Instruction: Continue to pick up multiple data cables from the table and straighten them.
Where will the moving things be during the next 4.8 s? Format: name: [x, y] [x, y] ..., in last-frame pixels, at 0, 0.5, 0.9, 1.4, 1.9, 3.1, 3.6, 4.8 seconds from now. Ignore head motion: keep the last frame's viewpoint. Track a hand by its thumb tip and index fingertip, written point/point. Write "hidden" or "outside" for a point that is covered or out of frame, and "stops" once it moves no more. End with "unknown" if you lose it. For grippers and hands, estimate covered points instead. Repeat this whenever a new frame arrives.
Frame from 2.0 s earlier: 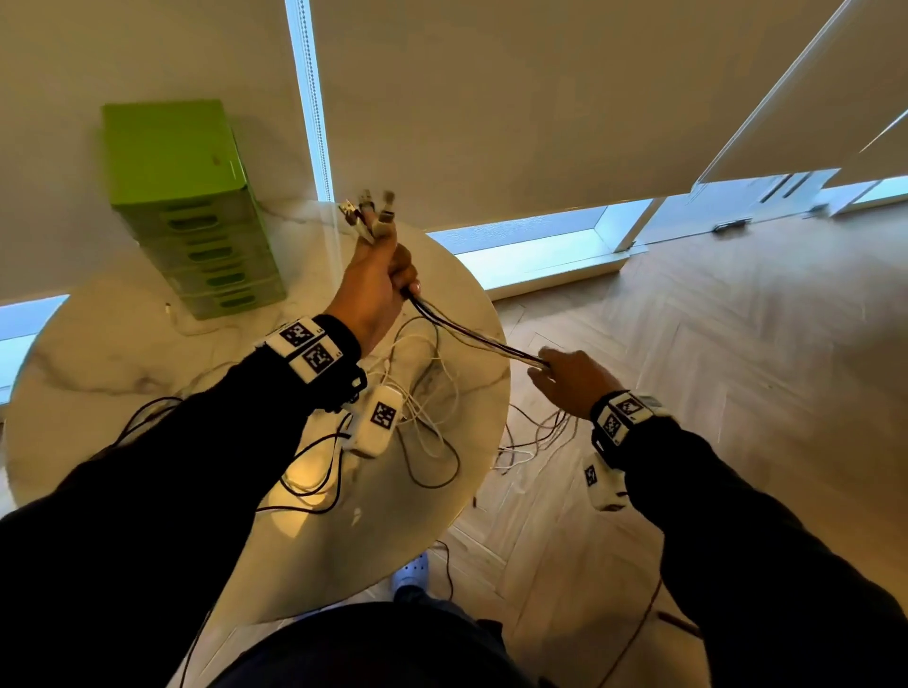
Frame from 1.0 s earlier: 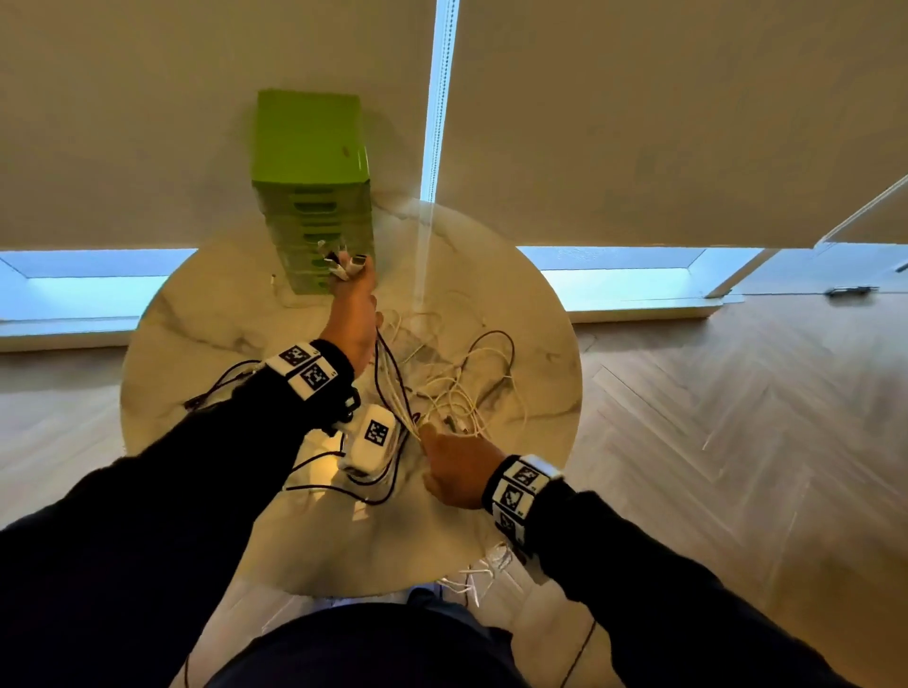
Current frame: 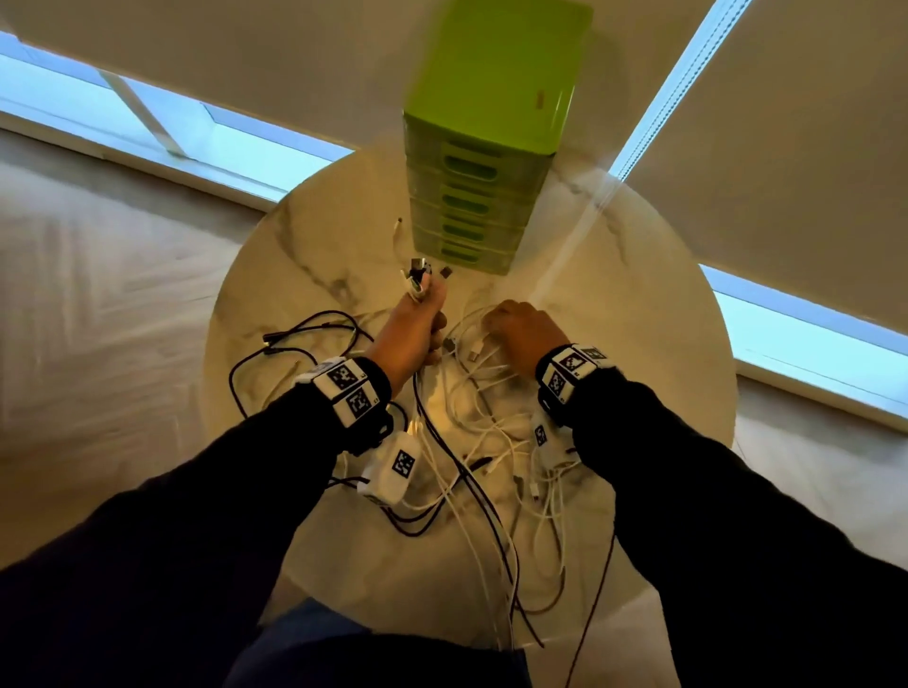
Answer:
bundle of black and white data cables: [440, 443] [451, 445] [462, 454] [462, 476] [462, 484] [428, 478] [418, 426] [361, 407]
white data cable: [480, 372] [499, 366] [495, 337] [488, 384] [477, 435] [467, 456] [472, 348] [425, 295]
left hand: [438, 276]/[441, 301] [456, 287]/[450, 311] [466, 350]/[452, 328] [479, 344]/[463, 334] [465, 322]/[478, 311] [458, 285]/[467, 335] [384, 183]/[394, 223] [286, 181]/[298, 184]
right hand: [497, 339]/[484, 326] [506, 310]/[513, 316] [531, 279]/[517, 292] [504, 309]/[503, 310] [469, 352]/[469, 357] [447, 347]/[448, 347] [515, 397]/[524, 417] [516, 377]/[521, 406]

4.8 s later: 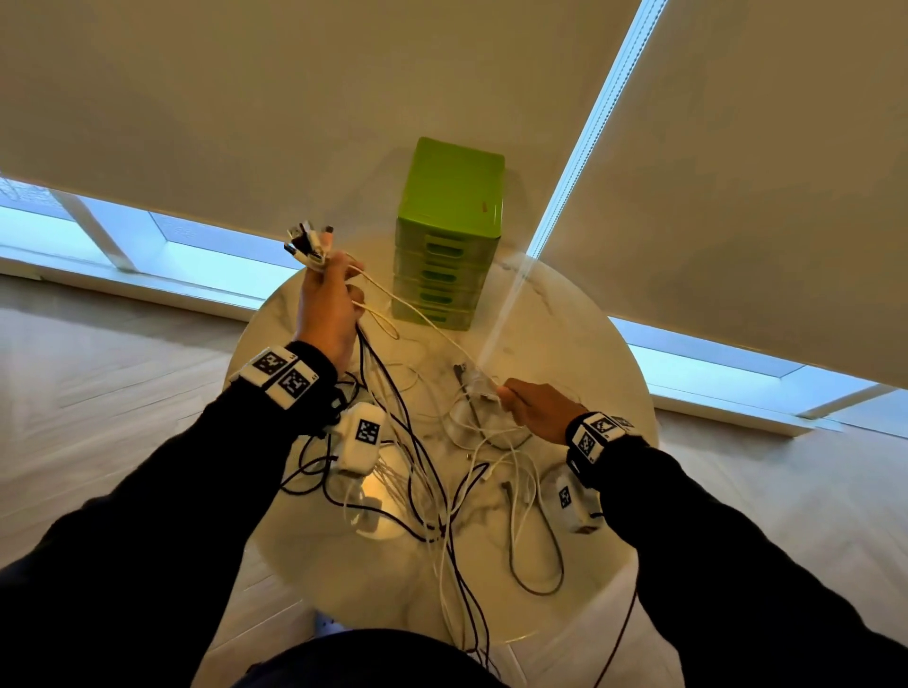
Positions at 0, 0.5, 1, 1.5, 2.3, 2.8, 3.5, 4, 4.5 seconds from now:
bundle of black and white data cables: [397, 414] [438, 459] [427, 455] [474, 476] [632, 555] [645, 539] [634, 531] [618, 532] [627, 530]
white data cable: [433, 329] [507, 330] [472, 350] [531, 344] [740, 495] [707, 554] [713, 542] [645, 507] [689, 577]
left hand: [341, 258]/[350, 259] [466, 290]/[455, 291] [455, 298]/[461, 318] [501, 310]/[506, 333] [730, 463]/[715, 491] [720, 451]/[709, 476] [704, 431]/[685, 462] [698, 439]/[677, 475] [685, 421]/[657, 456]
right hand: [500, 387]/[506, 410] [488, 323]/[483, 340] [481, 363]/[481, 384] [526, 389]/[543, 335] [692, 517]/[709, 495] [707, 620]/[698, 592] [719, 568]/[720, 584] [618, 508]/[616, 527] [673, 670]/[686, 621]

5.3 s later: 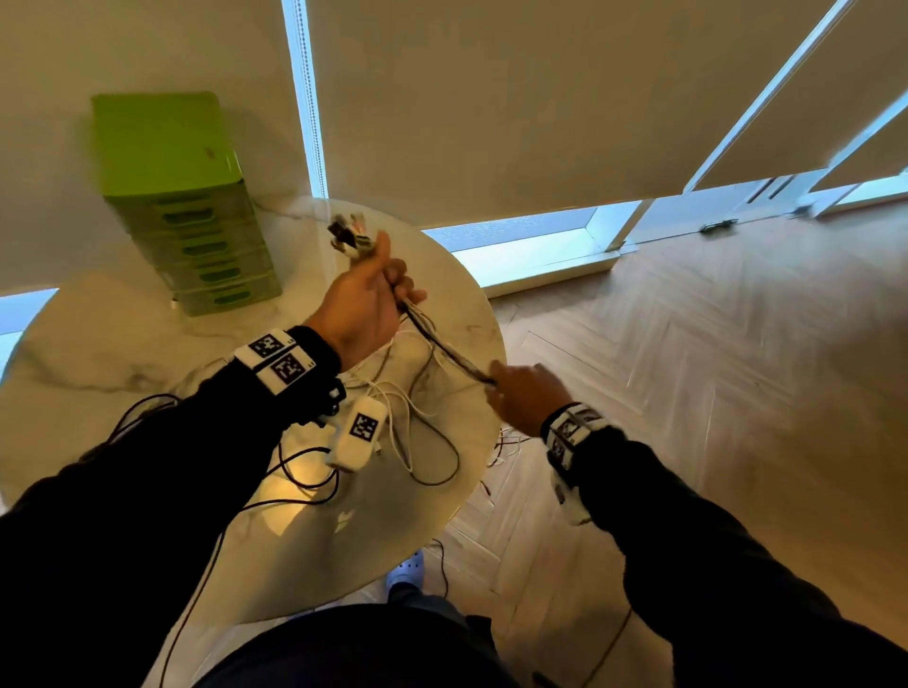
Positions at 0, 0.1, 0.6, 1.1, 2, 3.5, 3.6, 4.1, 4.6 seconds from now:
bundle of black and white data cables: [440, 345] [409, 361] [325, 411] [303, 413] [318, 415] [288, 382] [286, 386] [301, 379] [282, 411]
gray data cable: [437, 482] [437, 482] [437, 482] [437, 482] [414, 399] [344, 347] [330, 321] [262, 327] [298, 295]
left hand: [387, 237]/[387, 258] [348, 232]/[353, 253] [267, 320]/[252, 318] [247, 332]/[233, 326] [261, 352]/[244, 355] [109, 237]/[171, 253] [148, 240]/[193, 257] [199, 262]/[234, 275] [209, 285]/[231, 293]
right hand: [488, 383]/[495, 381] [452, 420]/[452, 406] [376, 449]/[403, 435] [313, 335]/[309, 328] [257, 264]/[258, 261] [352, 350]/[365, 361] [340, 326]/[354, 338] [259, 333]/[275, 349] [305, 285]/[329, 305]

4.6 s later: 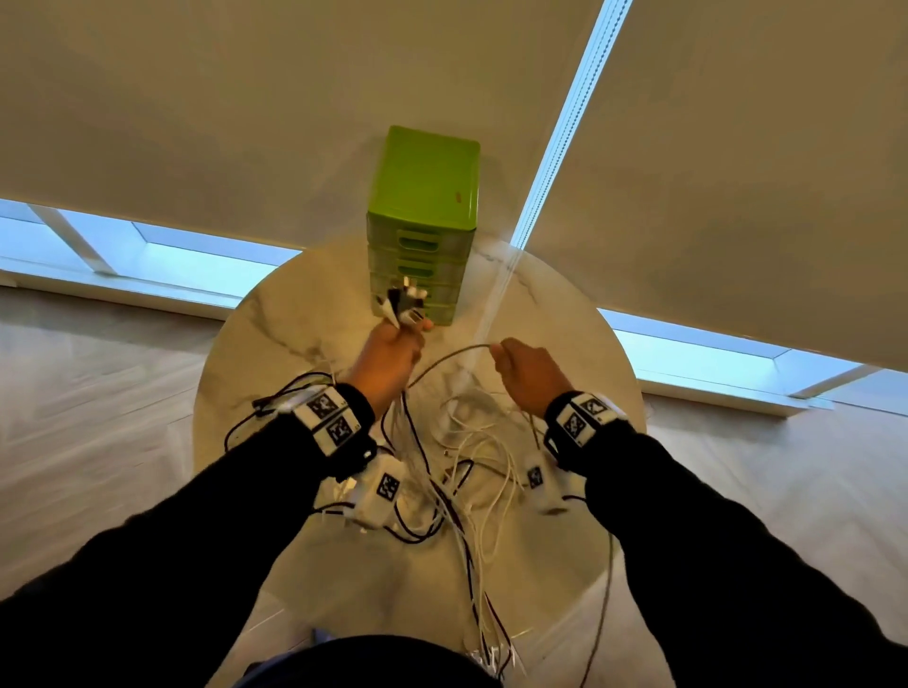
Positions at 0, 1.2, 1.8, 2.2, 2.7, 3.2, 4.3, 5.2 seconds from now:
bundle of black and white data cables: [423, 457] [416, 482] [403, 454] [395, 453] [515, 494] [596, 536] [658, 525] [628, 501]
gray data cable: [475, 346] [442, 343] [439, 361] [423, 397] [567, 451] [676, 491] [680, 470] [682, 535]
left hand: [414, 317]/[430, 332] [434, 334]/[447, 348] [394, 283]/[400, 309] [389, 277]/[404, 294] [583, 364]/[600, 362] [676, 425]/[685, 438] [716, 435]/[704, 468] [647, 383]/[649, 410]
right hand: [489, 344]/[499, 368] [443, 347]/[447, 370] [467, 388]/[466, 392] [483, 393]/[470, 363] [556, 420]/[545, 416] [722, 562]/[703, 559] [653, 522]/[654, 484] [710, 666]/[695, 646]

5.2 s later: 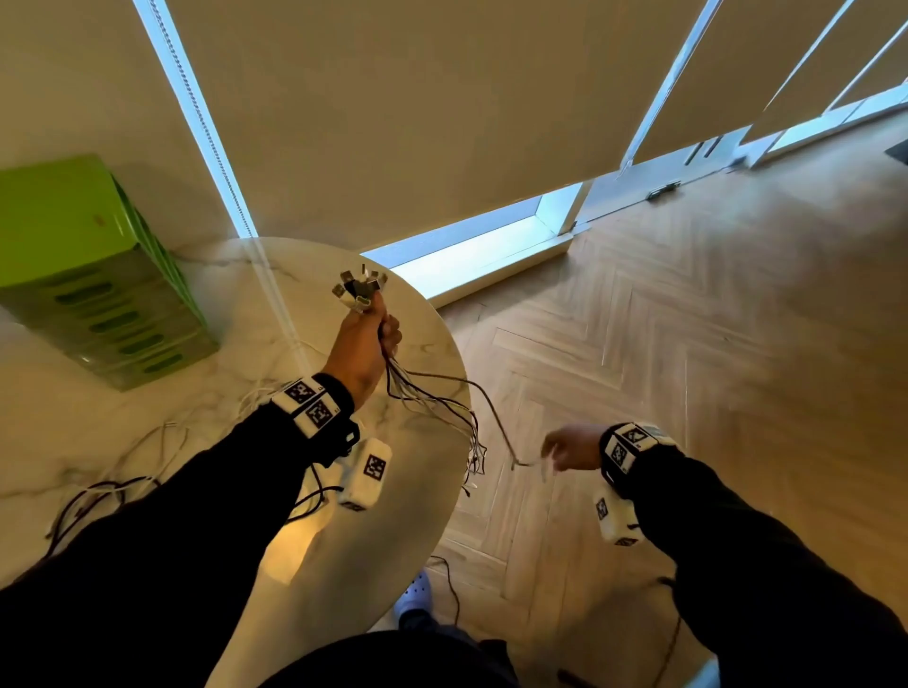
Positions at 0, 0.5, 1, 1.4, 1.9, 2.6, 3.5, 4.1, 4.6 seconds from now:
bundle of black and white data cables: [417, 394] [420, 392] [322, 375] [254, 470] [224, 511] [244, 491] [272, 502] [288, 495] [293, 495]
white data cable: [268, 410] [268, 410] [268, 410] [268, 410] [268, 410] [264, 414] [248, 407] [240, 397] [224, 409]
left hand: [374, 293]/[385, 314] [418, 305]/[408, 333] [204, 262]/[218, 276] [145, 372]/[136, 393] [111, 424]/[98, 450] [169, 405]/[159, 433] [205, 407]/[217, 419] [219, 402]/[206, 415] [159, 411]/[184, 410]
right hand: [555, 460]/[545, 454] [401, 434]/[432, 439] [408, 420]/[398, 407] [332, 506]/[348, 493] [294, 442]/[300, 445] [301, 401]/[295, 397] [291, 371]/[275, 354] [225, 413]/[223, 425] [222, 438]/[242, 444]

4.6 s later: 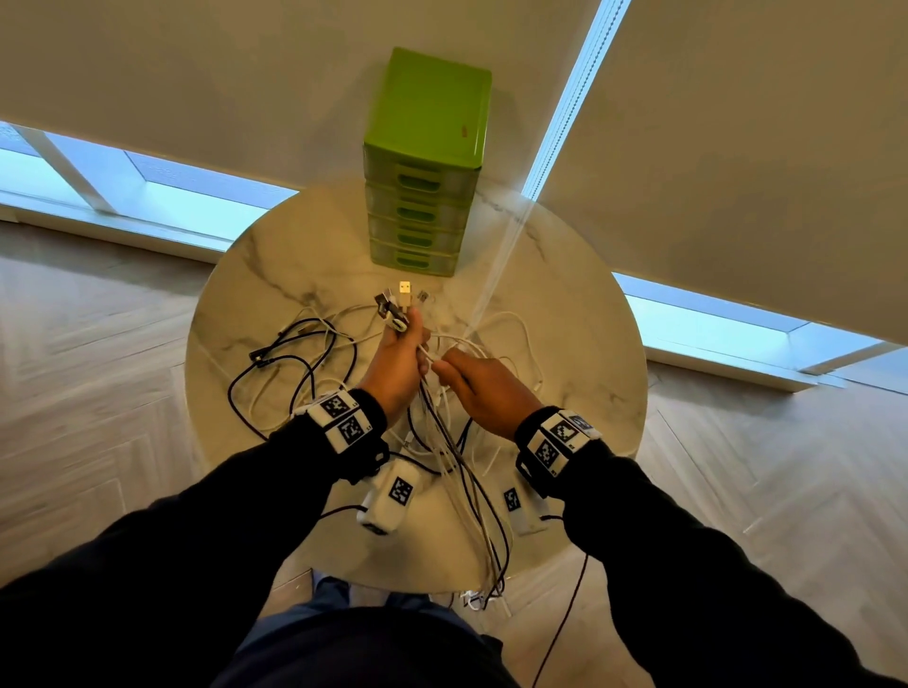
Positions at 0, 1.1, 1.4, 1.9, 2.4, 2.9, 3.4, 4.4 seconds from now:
bundle of black and white data cables: [448, 447] [435, 407] [423, 390] [414, 423] [397, 401] [388, 426] [426, 409] [592, 494]
white data cable: [461, 348] [454, 317] [435, 321] [440, 282] [425, 317] [429, 287] [482, 314] [695, 457]
left hand: [413, 310]/[420, 317] [396, 264]/[419, 285] [351, 220]/[379, 243] [410, 265]/[431, 294] [349, 227]/[365, 232] [410, 263]/[419, 288] [475, 287]/[474, 300] [683, 409]/[659, 404]
right hand: [438, 365]/[444, 379] [437, 331]/[440, 355] [464, 346]/[475, 364] [453, 285]/[457, 311] [470, 347]/[477, 367] [441, 294]/[445, 318] [494, 317]/[482, 331] [620, 497]/[617, 486]

